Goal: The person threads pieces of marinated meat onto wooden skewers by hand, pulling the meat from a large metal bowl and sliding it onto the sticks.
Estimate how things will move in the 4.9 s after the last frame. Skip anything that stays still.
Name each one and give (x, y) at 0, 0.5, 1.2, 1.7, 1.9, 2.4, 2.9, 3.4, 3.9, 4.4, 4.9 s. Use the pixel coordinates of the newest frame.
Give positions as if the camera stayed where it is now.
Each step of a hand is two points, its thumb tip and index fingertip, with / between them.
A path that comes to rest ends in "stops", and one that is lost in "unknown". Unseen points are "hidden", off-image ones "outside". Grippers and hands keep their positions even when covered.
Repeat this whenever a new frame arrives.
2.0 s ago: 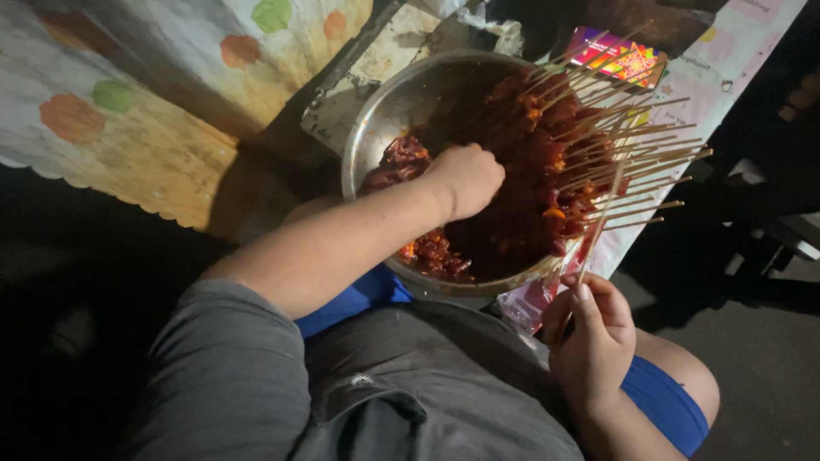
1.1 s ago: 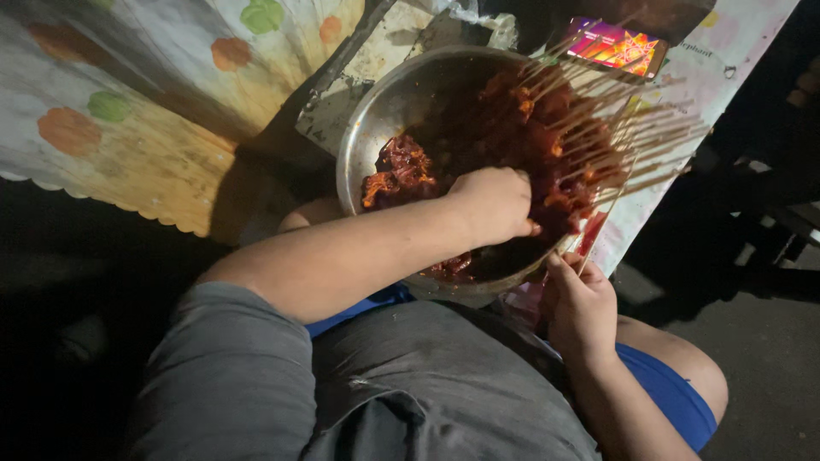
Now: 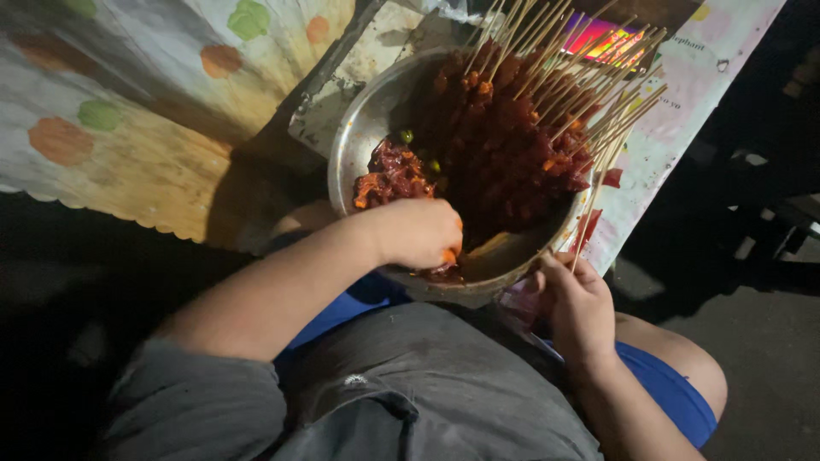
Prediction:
wooden skewer: (588, 215) (503, 220) (484, 235) (480, 230) (478, 230) (480, 223) (467, 239) (463, 242) (462, 247) (467, 247) (469, 239)
small dark red meat piece: hidden hidden hidden hidden hidden (391, 165) (406, 163) (421, 182) (425, 195) (431, 195) (434, 196)
left hand: (444, 259)/(447, 255) (392, 193)/(390, 190) (370, 194)/(379, 181) (391, 204)/(387, 188) (389, 198)/(388, 194) (400, 170)/(415, 152) (415, 167)/(425, 158) (415, 166)/(431, 163) (430, 189)/(444, 186) (429, 184)/(446, 186) (415, 172)/(448, 181)
right hand: (557, 263)/(550, 267) (528, 288)/(514, 281) (509, 301)/(500, 301) (506, 292)/(493, 292) (506, 294)/(493, 294) (508, 290)/(497, 285) (487, 304)/(482, 297) (486, 306)/(479, 300) (487, 308)/(482, 302) (490, 308)/(483, 304) (493, 306)/(485, 302)

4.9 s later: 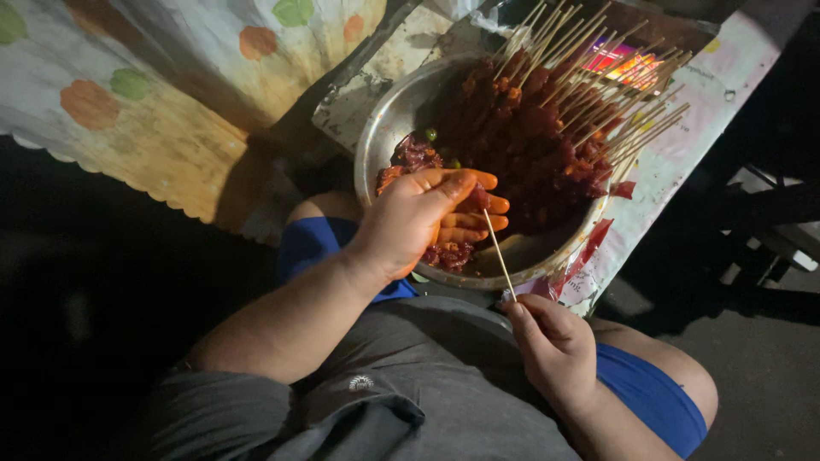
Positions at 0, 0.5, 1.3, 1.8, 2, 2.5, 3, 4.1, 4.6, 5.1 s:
wooden skewer: (496, 245) (496, 254) (499, 256) (500, 254) (498, 248) (511, 241) (508, 239) (513, 235) (512, 237) (491, 243)
small dark red meat piece: (478, 199) (482, 208) (492, 224) (497, 232) (494, 226) (518, 250) (511, 251) (514, 246) (513, 248) (496, 256)
orange-red meat piece: hidden hidden hidden hidden hidden hidden hidden hidden (449, 247) (458, 174)
left hand: (463, 173)/(492, 185) (473, 185)/(496, 198) (488, 211)/(508, 217) (498, 217)/(517, 229) (489, 199)/(510, 203) (523, 237)/(540, 252) (525, 261)/(535, 248) (418, 252)/(418, 243) (451, 254)/(451, 252) (454, 166)/(474, 175)

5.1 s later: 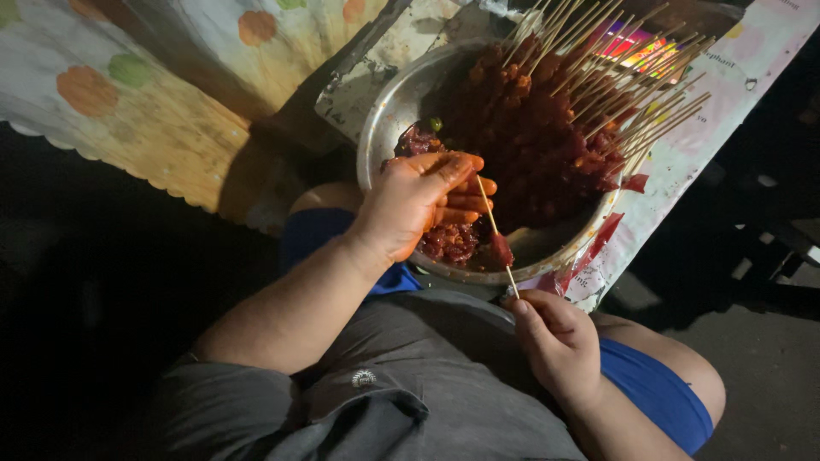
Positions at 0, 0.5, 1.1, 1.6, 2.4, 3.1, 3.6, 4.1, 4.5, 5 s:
wooden skewer: (497, 236) (491, 239) (499, 240) (503, 245) (508, 235) (515, 233) stops
small dark red meat piece: (502, 250) (497, 255) (505, 255) (507, 259) (514, 253) stops
orange-red meat piece: (464, 165) (467, 169) (484, 181) (490, 192) (509, 223) stops
left hand: (459, 157)/(480, 166) (451, 156)/(476, 160) (470, 170)/(495, 169) (487, 196)/(506, 197) (507, 216)/(519, 226) (409, 193)/(410, 197) (421, 203)/(412, 198) (419, 182)/(422, 177) (429, 177)/(438, 166) (420, 169)/(448, 151)

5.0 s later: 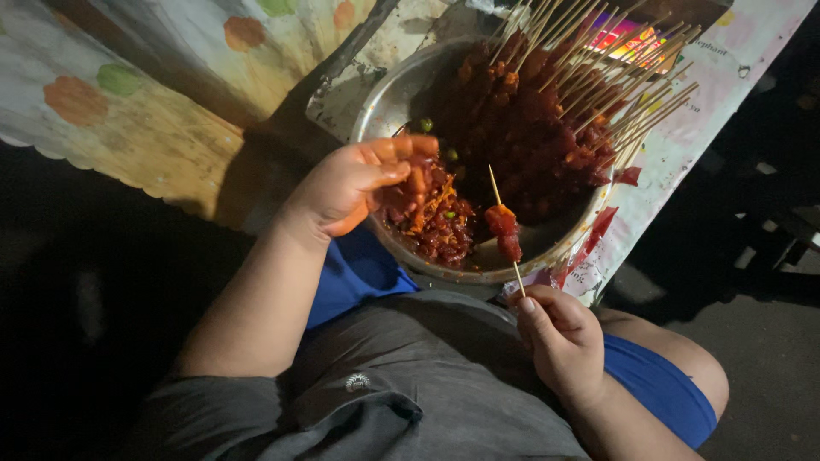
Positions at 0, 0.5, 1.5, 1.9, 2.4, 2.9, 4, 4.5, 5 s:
wooden skewer: (506, 232) (512, 229) (504, 233) (502, 233) (486, 241) (485, 243) (477, 247) (478, 248) (489, 240)
small dark red meat piece: (510, 248) (516, 246) (508, 249) (506, 249) (494, 258) (494, 259) (486, 266) (486, 266) (498, 260)
orange-red meat piece: (501, 220) (508, 219) (499, 222) (498, 222) (480, 233) (480, 235) (473, 245) (474, 246) (486, 239)
long red meat strip: hidden (410, 163) (420, 164) (420, 166) (419, 163) (425, 169) (427, 173) (435, 185) (440, 188)
left hand: (404, 169)/(432, 151) (404, 172)/(414, 162) (437, 176)/(449, 159) (436, 183)/(450, 159) (434, 160)/(444, 148) (444, 178)/(457, 166) (444, 170)/(455, 174) (451, 181)/(461, 180) (446, 179)/(465, 182)
right hand: (529, 304)/(515, 299) (532, 304)/(517, 301) (526, 304)/(513, 301) (523, 304)/(510, 301) (516, 312)/(506, 307) (515, 314)/(506, 309) (509, 315)/(500, 313) (508, 317)/(501, 313) (517, 311)/(507, 306)

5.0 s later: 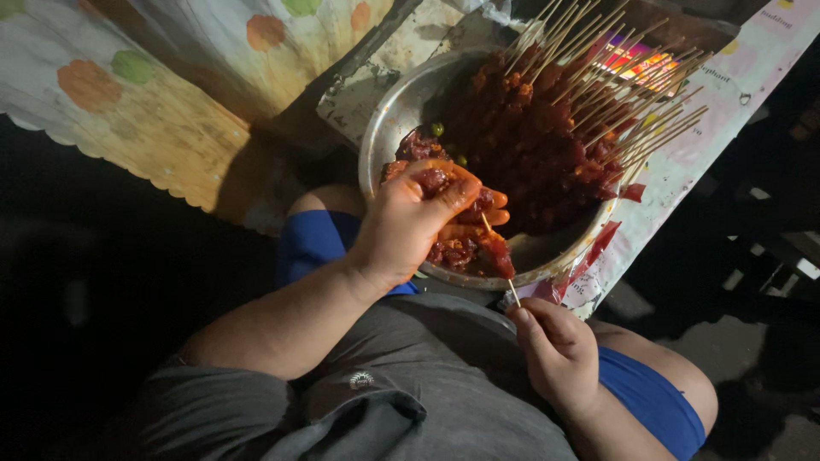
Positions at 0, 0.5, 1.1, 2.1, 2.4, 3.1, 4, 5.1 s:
wooden skewer: (497, 246) (493, 254) (493, 259) (506, 238) (513, 235) (512, 238) (500, 249) (520, 243)
small dark red meat piece: (505, 266) (500, 275) (500, 278) (508, 233) (517, 244) (519, 271) (509, 288) (525, 283)
orange-red meat piece: (495, 245) (489, 252) (490, 258) (502, 209) (509, 202) (516, 244) (502, 262) (519, 255)
long red meat strip: (460, 192) (462, 200) (475, 214) (488, 169) (507, 163) (498, 168) (484, 182) (491, 185)
left hand: (468, 183)/(486, 187) (462, 185)/(472, 188) (484, 214)/(484, 210) (506, 216)/(526, 225) (517, 227)/(536, 251) (519, 223)/(541, 248) (481, 176)/(506, 195) (486, 200)/(497, 154)

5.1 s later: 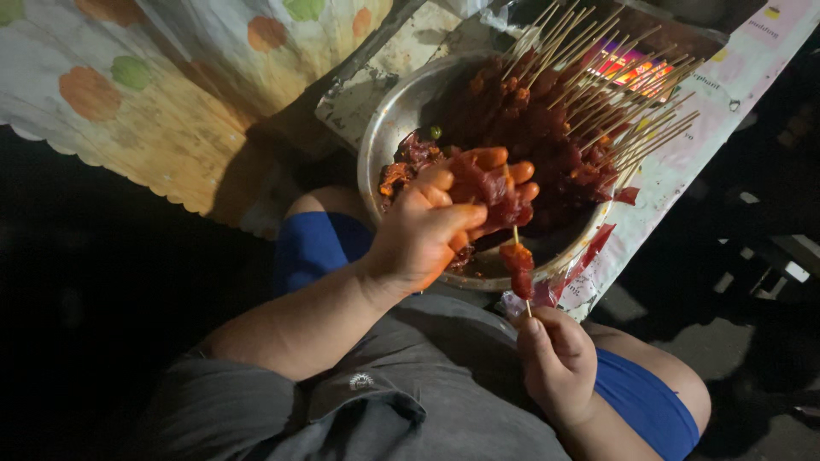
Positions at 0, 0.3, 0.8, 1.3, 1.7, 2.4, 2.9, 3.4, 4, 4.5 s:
wooden skewer: (518, 246) (507, 249) (500, 251) (493, 253) (495, 254) (513, 239) (512, 243) (506, 246) (492, 249) (497, 251)
small dark red meat piece: (523, 286) (516, 288) (511, 288) (508, 293) (509, 289) (521, 279) (519, 283) (513, 283) stops
orange-red meat piece: (516, 257) (508, 261) (501, 262) (497, 269) (499, 268) (514, 253) (513, 259) (507, 258) (496, 264) (502, 265)
long red meat strip: (491, 188) (491, 193) (477, 204) (466, 204) (468, 203) (505, 183) (509, 186) (494, 205) (479, 212) (485, 214)
left hand: (485, 203)/(496, 158) (469, 167)/(487, 160) (454, 155)/(473, 146) (463, 167)/(475, 165) (467, 177)/(477, 173) (496, 189)/(517, 193) (506, 191)/(525, 207) (458, 162)/(495, 153) (471, 161)/(489, 159) (474, 169)/(489, 166)

